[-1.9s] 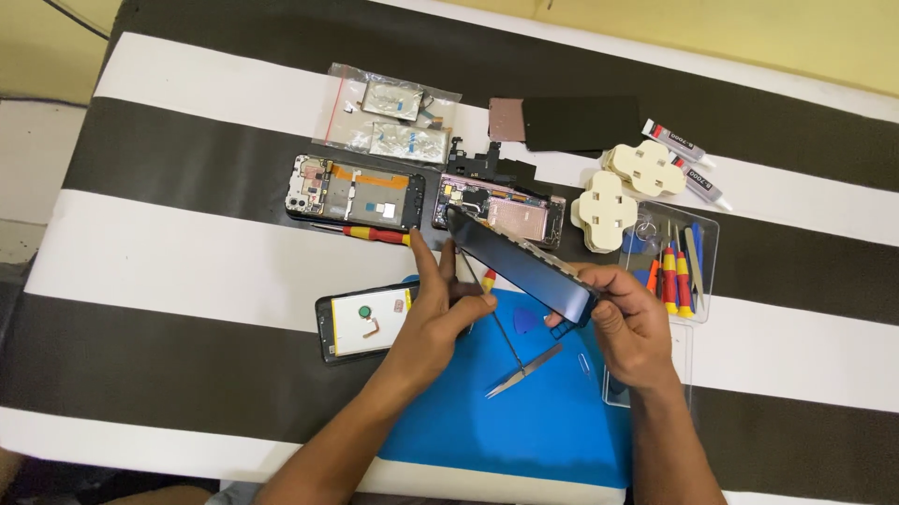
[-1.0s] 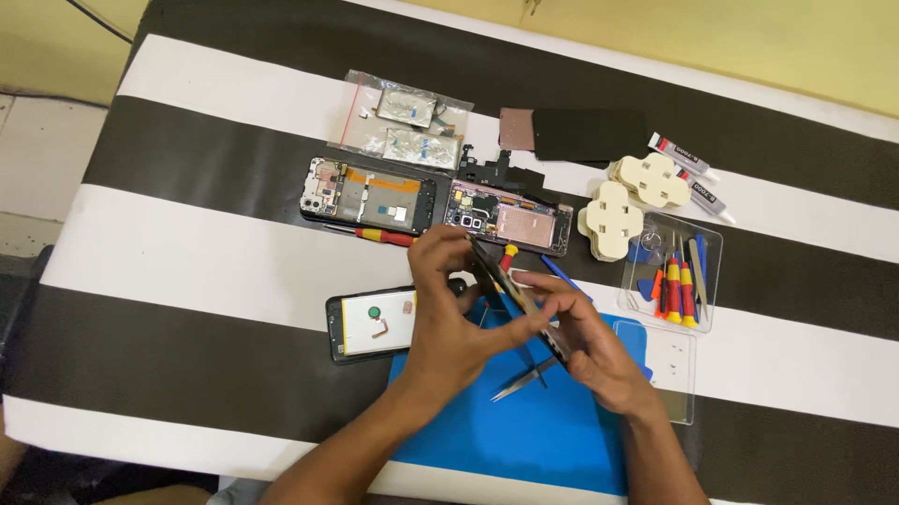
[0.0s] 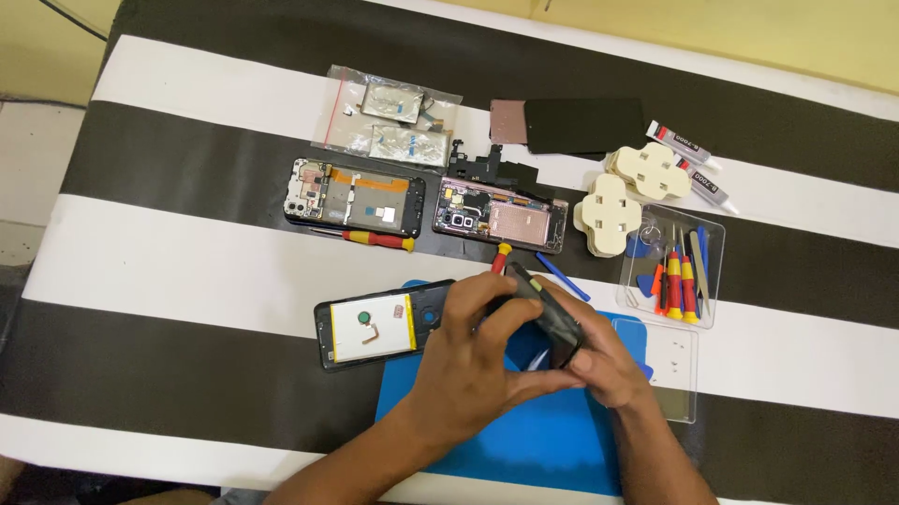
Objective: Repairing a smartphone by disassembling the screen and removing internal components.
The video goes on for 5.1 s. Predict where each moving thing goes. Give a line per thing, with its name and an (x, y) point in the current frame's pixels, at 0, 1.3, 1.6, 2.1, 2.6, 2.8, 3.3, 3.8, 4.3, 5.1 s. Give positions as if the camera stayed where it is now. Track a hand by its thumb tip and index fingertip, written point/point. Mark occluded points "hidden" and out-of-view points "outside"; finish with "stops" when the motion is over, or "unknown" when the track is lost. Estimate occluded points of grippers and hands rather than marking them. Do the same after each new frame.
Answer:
black smartphone with loose screen: (545, 311) (538, 340) (535, 338) (543, 305) (514, 307) (497, 302) (497, 315) (494, 304) (470, 295) (442, 296)
blue triangular opening pick: (645, 370) (645, 370) (645, 370) (645, 370) (645, 370) (641, 370) (634, 369) (574, 414) (499, 400) (518, 379)
left hand: (578, 377)/(532, 308) (502, 313)/(506, 275) (494, 315)/(493, 285) (483, 295)/(513, 252) (477, 289)/(512, 261) (510, 304)/(507, 233) (504, 298)/(498, 247) (505, 293)/(463, 231) (466, 279)/(458, 230) (462, 306)/(385, 243)
right hand: (576, 357)/(531, 286) (589, 330)/(569, 356) (586, 324)/(556, 316) (576, 316)/(580, 302) (578, 261)/(536, 252) (595, 312)/(596, 292) (634, 391)/(632, 351) (579, 423)/(562, 415) (509, 403)/(499, 388) (512, 383)/(509, 378)

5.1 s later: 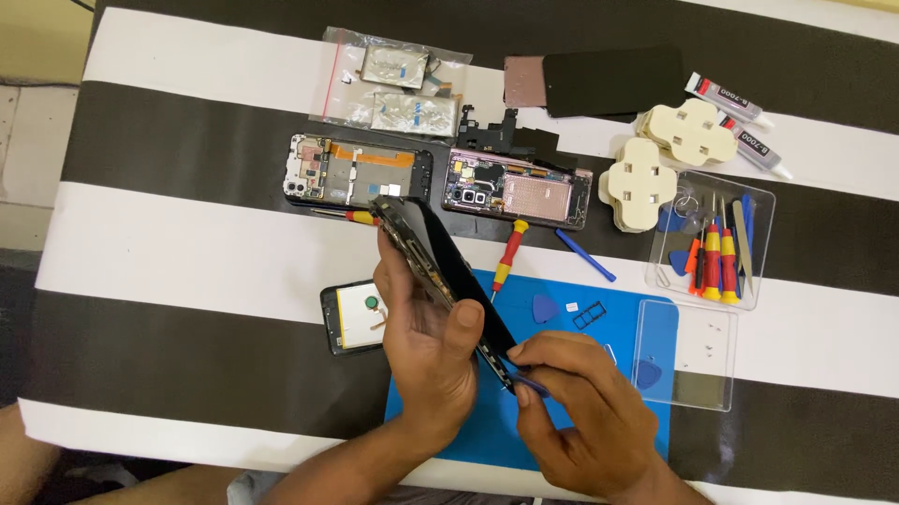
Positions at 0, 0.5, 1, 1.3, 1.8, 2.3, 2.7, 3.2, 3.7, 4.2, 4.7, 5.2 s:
black smartphone with loose screen: (447, 288) (446, 291) (448, 291) (449, 293) (450, 295) (452, 295) (462, 300) (459, 302) (483, 308) (468, 306) (501, 293) (523, 290)
blue triangular opening pick: (530, 383) (529, 383) (534, 386) (533, 389) (537, 395) (539, 395) (536, 399) (529, 383) (542, 354) (496, 385) (560, 310) (589, 297)
left hand: (466, 302)/(385, 229) (470, 314)/(384, 234) (471, 312)/(393, 234) (472, 316)/(393, 233) (473, 317)/(396, 229) (475, 320)/(402, 229) (476, 333)/(454, 261) (464, 338)/(461, 283) (518, 370)/(496, 281) (498, 382)/(483, 262) (535, 316)/(443, 236) (551, 317)/(500, 235)
right hand: (524, 384)/(520, 378) (529, 387)/(520, 379) (533, 386)/(520, 380) (532, 388)/(519, 382) (532, 394)/(521, 390) (534, 394)/(523, 390) (541, 401)/(537, 401) (525, 380)/(524, 379) (535, 351)/(529, 337) (512, 395)/(504, 379) (559, 308)/(560, 314) (584, 315)/(589, 276)

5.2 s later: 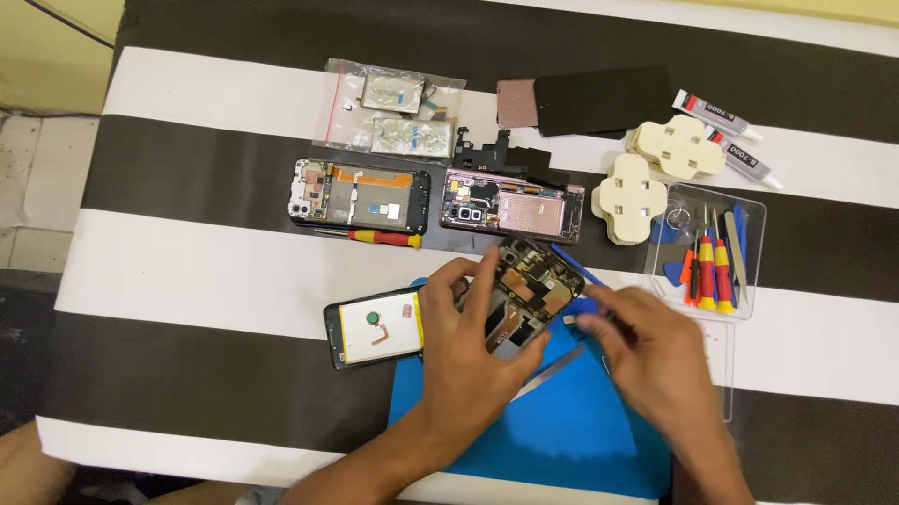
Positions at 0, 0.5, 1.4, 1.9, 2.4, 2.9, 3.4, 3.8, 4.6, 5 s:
black smartphone with loose screen: (517, 302) (527, 300) (524, 302) (531, 300) (540, 324) (541, 346) (544, 358) (540, 325) (526, 294) (525, 296)
left hand: (544, 328)/(491, 249) (542, 333)/(500, 260) (537, 327)/(507, 265) (545, 327)/(514, 269) (548, 344)/(503, 317) (530, 362)/(495, 349) (527, 370)/(489, 353) (556, 356)/(494, 309) (547, 326)/(498, 259) (543, 328)/(498, 260)
right hand: (578, 326)/(582, 287) (566, 313)/(589, 279) (578, 302)/(584, 289) (588, 312)/(593, 305) (580, 388)/(583, 388) (563, 415)/(574, 426) (581, 413)/(578, 423) (614, 354)/(629, 353) (589, 296)/(597, 290) (583, 295)/(592, 283)

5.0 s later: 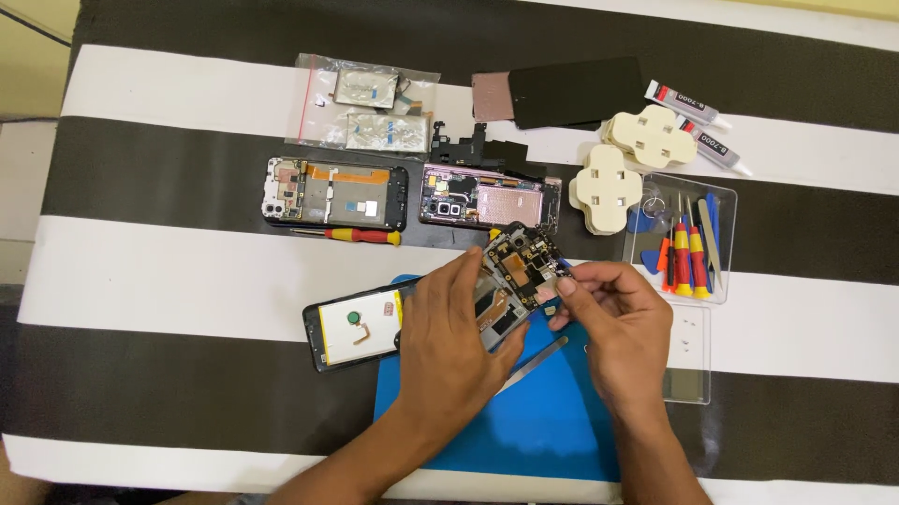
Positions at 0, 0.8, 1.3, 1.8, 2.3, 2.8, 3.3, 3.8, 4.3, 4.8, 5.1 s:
black smartphone with loose screen: (506, 288) (508, 290) (512, 297) (514, 298) (520, 309) (526, 316) (507, 325) (489, 312) (475, 293) (500, 314) (503, 327)
left hand: (524, 319)/(477, 252) (526, 319)/(492, 260) (531, 326)/(497, 266) (535, 328)/(499, 267) (535, 337)/(508, 272) (547, 347)/(525, 287) (507, 315)/(488, 248) (484, 290)/(484, 257) (511, 310)/(441, 228) (493, 304)/(467, 249) (476, 295)/(468, 267)
right hand: (562, 285)/(571, 272) (575, 276)/(565, 263) (579, 291)/(576, 262) (585, 294)/(580, 267) (564, 299)/(567, 252) (571, 300)/(577, 260) (570, 284)/(573, 252) (515, 343)/(529, 284) (523, 310)/(532, 266) (547, 305)/(570, 261) (554, 298)/(568, 246)

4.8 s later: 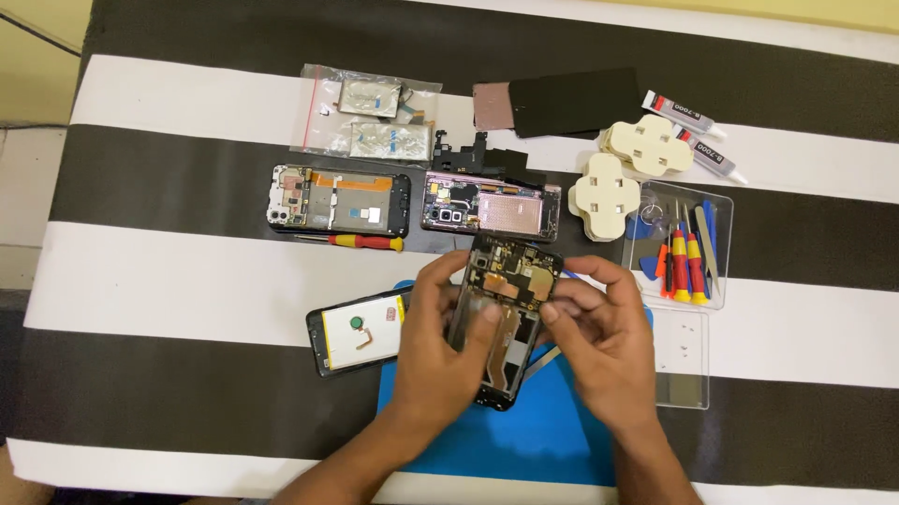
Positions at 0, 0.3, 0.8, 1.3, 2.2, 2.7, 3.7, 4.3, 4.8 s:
black smartphone with loose screen: (500, 320) (503, 332) (498, 344) (494, 347) (491, 351) (450, 348) (455, 321) (450, 315) (468, 317)
left hand: (493, 310)/(467, 256) (476, 301)/(468, 274) (486, 304)/(474, 270) (496, 308)/(476, 275) (462, 305)/(471, 293) (435, 318)/(433, 279) (426, 268)/(452, 272) (416, 264)/(453, 253) (472, 283)/(406, 242)
right hand: (546, 311)/(568, 268) (553, 304)/(566, 254) (534, 316)/(543, 254) (533, 316)/(539, 273) (520, 369)/(514, 322) (528, 433)/(510, 396) (503, 411)/(496, 351) (501, 407)/(479, 363) (498, 377)/(498, 355)

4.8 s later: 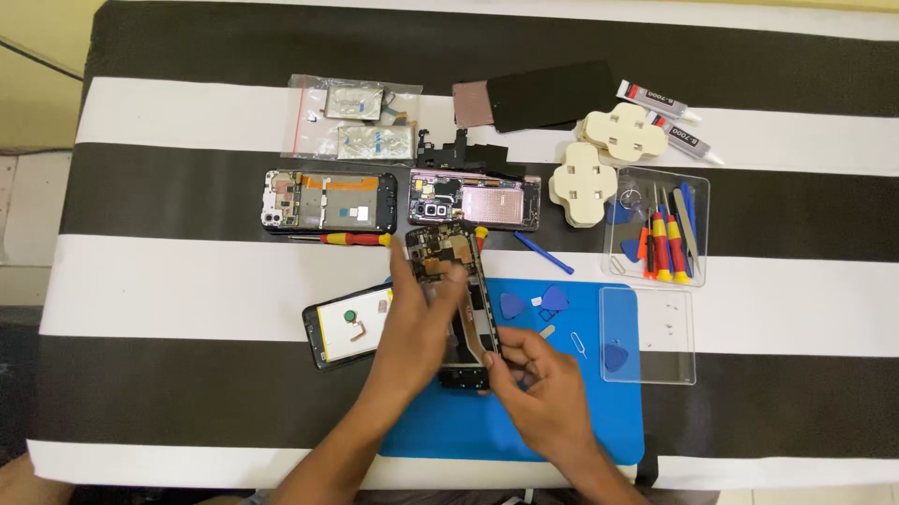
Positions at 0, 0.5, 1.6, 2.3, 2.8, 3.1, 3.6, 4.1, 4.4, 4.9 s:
black smartphone with loose screen: (455, 303) (457, 330) (443, 307) (430, 272) (425, 269) (421, 271) (412, 266) (413, 267) (415, 268) (414, 275)
blue triangular opening pick: (513, 304) (513, 304) (511, 302) (455, 359) (463, 357) (460, 355) (456, 364) stops
left hand: (453, 268)/(394, 236) (486, 312)/(451, 239) (445, 283)/(437, 231) (406, 236)/(462, 219) (397, 229)/(456, 212) (394, 233)/(457, 217) (386, 229)/(421, 220) (386, 232)/(422, 220) (389, 233)/(426, 223) (391, 229)/(436, 228)
right hand: (487, 360)/(488, 340) (595, 376)/(598, 351) (513, 314)/(508, 290) (461, 369)/(452, 351) (468, 362)/(463, 350) stops

